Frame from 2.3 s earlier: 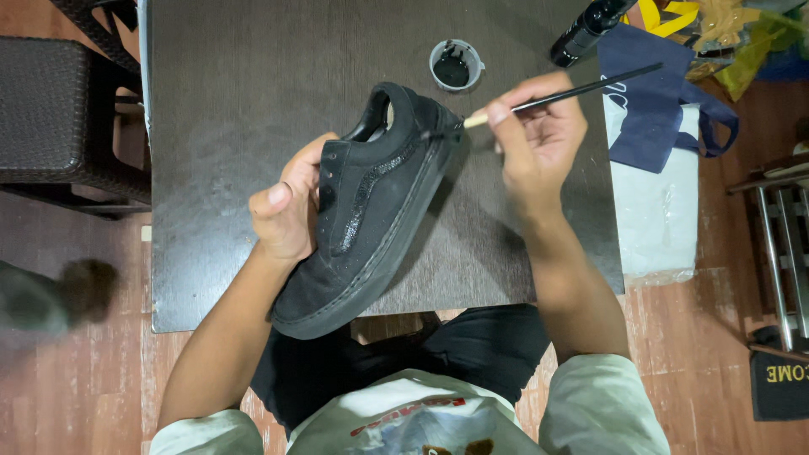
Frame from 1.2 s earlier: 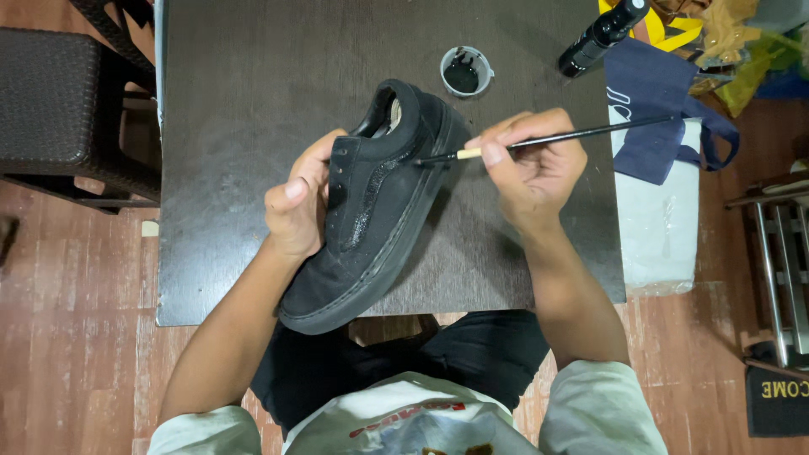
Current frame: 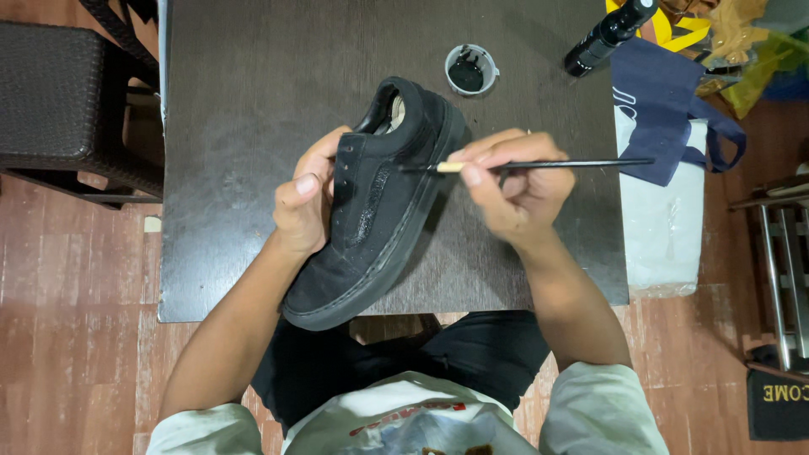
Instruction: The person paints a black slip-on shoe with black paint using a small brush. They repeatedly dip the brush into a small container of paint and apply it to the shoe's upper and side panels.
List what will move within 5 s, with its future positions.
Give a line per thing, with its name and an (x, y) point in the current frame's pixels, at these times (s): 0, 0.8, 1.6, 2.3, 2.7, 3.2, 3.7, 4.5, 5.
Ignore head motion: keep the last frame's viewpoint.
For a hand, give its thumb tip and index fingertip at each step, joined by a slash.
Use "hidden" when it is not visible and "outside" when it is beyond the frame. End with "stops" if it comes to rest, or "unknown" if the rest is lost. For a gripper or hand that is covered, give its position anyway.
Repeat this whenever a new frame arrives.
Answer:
thin black paintbrush: (525, 166) (546, 133) (558, 130) (515, 183) (490, 186) (503, 183) (487, 176) (514, 148) (615, 110)
left hand: (317, 186)/(360, 162) (295, 196)/(353, 169) (294, 202)/(352, 172) (313, 191)/(351, 159) (339, 185)/(364, 155) (347, 187)/(367, 163) (349, 186)/(369, 165) (338, 182)/(364, 159) (315, 191)/(349, 160)
right hand: (460, 160)/(477, 164) (485, 137)/(507, 134) (499, 129)/(519, 130) (447, 187)/(468, 185) (419, 202)/(430, 199) (435, 195)/(451, 190) (426, 189)/(436, 184) (458, 148)/(472, 152) (586, 97)/(597, 96)

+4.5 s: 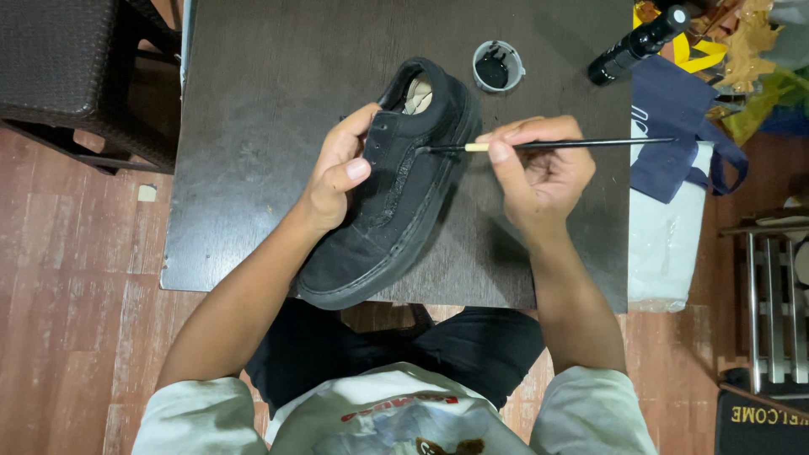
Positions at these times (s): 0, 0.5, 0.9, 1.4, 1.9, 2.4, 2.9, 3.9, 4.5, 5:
black low-top sneaker: (394, 188) (396, 183) (387, 130) (335, 135) (281, 179) (316, 182) (318, 189) (291, 170) (350, 161) (331, 156)
thin black paintbrush: (547, 144) (649, 117) (651, 112) (613, 112) (595, 176) (473, 328) (474, 338) (442, 351) (627, 110) (584, 143)
left hand: (370, 160)/(394, 141) (343, 168)/(377, 141) (260, 143)/(312, 140) (164, 88)/(279, 95) (87, 108)/(208, 43) (163, 115)/(300, 74) (175, 120)/(333, 119) (127, 92)/(230, 24) outside/(356, 70) outside
right hand: (491, 139)/(504, 144) (623, 101)/(632, 101) (641, 84)/(635, 65) (606, 89)/(589, 66) (576, 157)/(571, 128) (432, 314)/(421, 291) (423, 315)/(405, 289) (394, 329)/(388, 325) (617, 95)/(623, 66) (572, 130)/(563, 96)

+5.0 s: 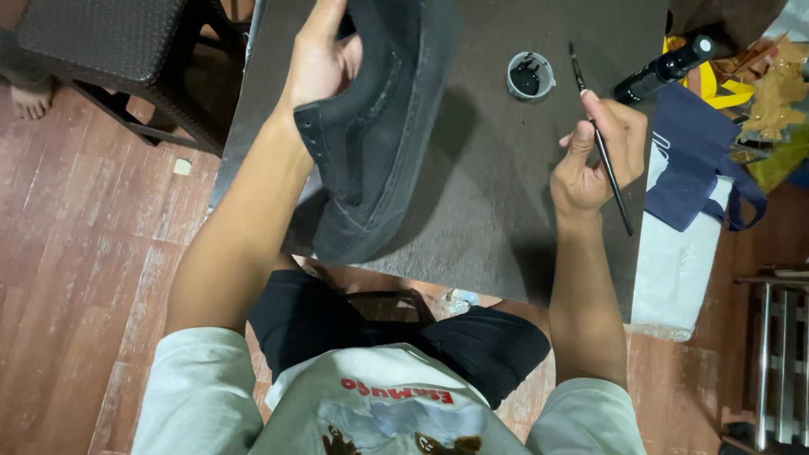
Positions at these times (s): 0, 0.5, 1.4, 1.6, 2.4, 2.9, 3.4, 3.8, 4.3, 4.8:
black low-top sneaker: (373, 124) (378, 164) (381, 177) (390, 182) (396, 183) (397, 180) (396, 182) (395, 181) (399, 177) (402, 178)
thin black paintbrush: (599, 138) (613, 134) (615, 103) (625, 81) (588, 93) (584, 93) (586, 93) (621, 114) (569, 149) (565, 146)
left hand: outside (424, 17)/(441, 23) (409, 93)/(432, 118) (427, 110)/(443, 138) (425, 107)/(449, 130) (427, 106)/(451, 128) (427, 106)/(451, 128) (426, 107)/(451, 129) (434, 105)/(457, 127) (433, 107)/(453, 124)
right hand: (590, 125)/(585, 95) (603, 116)/(596, 93) (600, 86)/(601, 73) (598, 59)/(602, 55) (561, 82)/(563, 83) (555, 81)/(557, 85) (558, 82)/(559, 85) (571, 89)/(580, 88) (520, 144)/(535, 145) (513, 139)/(527, 141)

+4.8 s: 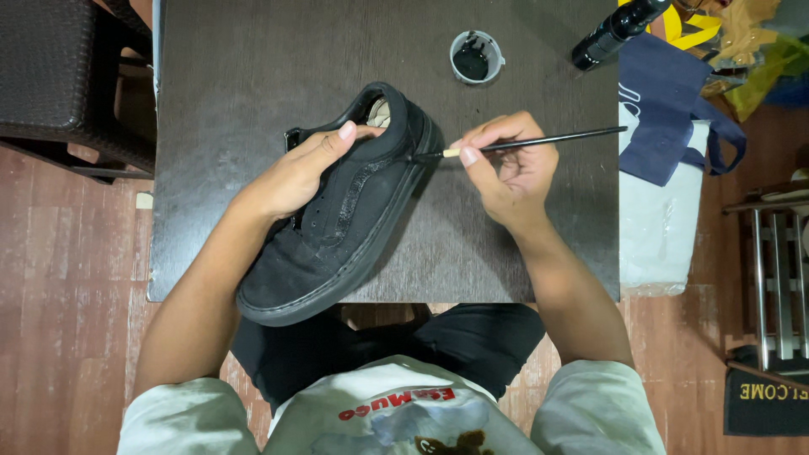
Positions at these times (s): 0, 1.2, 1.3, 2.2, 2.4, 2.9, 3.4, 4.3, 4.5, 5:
thin black paintbrush: (517, 144) (532, 123) (519, 129) (491, 184) (492, 171) (513, 156) (517, 149) (477, 195) (481, 207) (463, 215)
right hand: (460, 144)/(476, 143) (478, 118)/(493, 118) (468, 123)/(481, 123) (428, 175)/(443, 179) (434, 161)/(447, 166) (455, 147)/(469, 150) (457, 141)/(471, 143) (414, 193)/(424, 194) (417, 202)/(428, 203) (399, 208)/(404, 212)

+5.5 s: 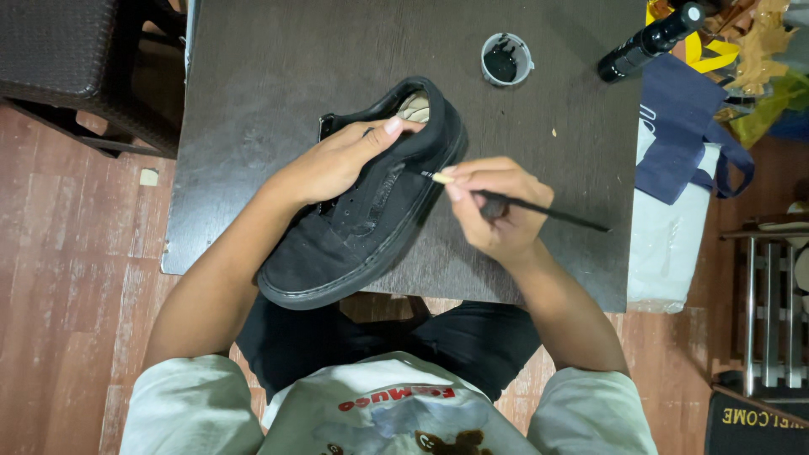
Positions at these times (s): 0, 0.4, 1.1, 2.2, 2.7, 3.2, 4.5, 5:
black low-top sneaker: (368, 201) (367, 201) (369, 196) (373, 206) (370, 199) (364, 186) (361, 181) (354, 178)
thin black paintbrush: (508, 200) (515, 196) (554, 144) (528, 184) (481, 228) (495, 230) (489, 228) (551, 188)
left hand: (391, 114)/(424, 129) (390, 114)/(425, 130) (391, 118)/(426, 136) (415, 153)/(418, 189) (396, 133)/(365, 185) (365, 110)/(335, 160) (346, 104)/(322, 158) (327, 96)/(315, 154)
right hand: (448, 182)/(456, 189) (455, 174)/(464, 181) (501, 130)/(511, 133) (466, 195)/(478, 193) (422, 236)/(433, 236) (432, 219)/(442, 224) (424, 220)/(438, 221) (508, 173)/(521, 175)

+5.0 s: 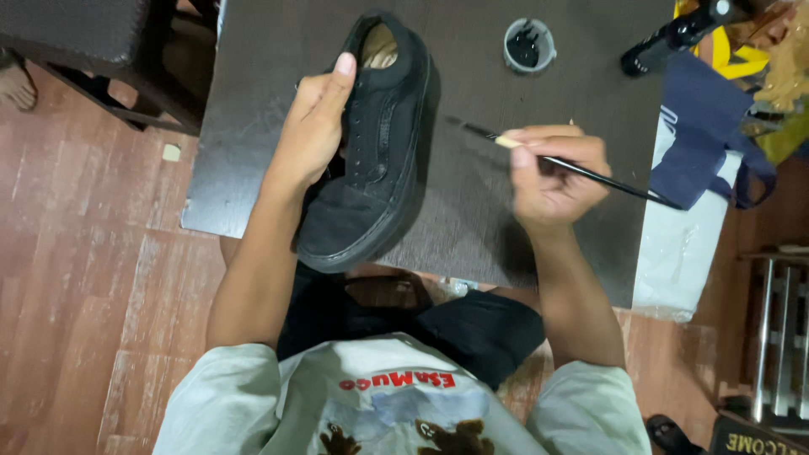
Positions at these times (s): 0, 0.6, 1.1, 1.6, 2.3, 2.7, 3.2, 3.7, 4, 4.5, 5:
black low-top sneaker: (369, 145) (371, 138) (387, 135) (365, 129) (378, 152) (383, 145) (383, 151) (401, 148) (399, 147) (401, 144) (400, 150)
thin black paintbrush: (561, 162) (617, 151) (632, 117) (646, 78) (600, 63) (598, 63) (601, 65) (589, 62) stops
left hand: (349, 58)/(334, 116) (351, 73)/(349, 48) (310, 79)/(368, 89) (327, 98)/(313, 86) (338, 154)/(384, 115) (343, 176)/(394, 138) (344, 190)/(373, 158) (364, 150)/(403, 118) (358, 136)/(407, 117) (355, 124)/(411, 127) (363, 134)/(408, 134)
right hand: (519, 144)/(532, 148) (582, 114)/(593, 118) (608, 90)/(615, 94) (625, 60)/(620, 57) (587, 52)/(585, 53) (580, 51)/(578, 53) (583, 53)/(582, 56) (572, 49)/(569, 55) stops

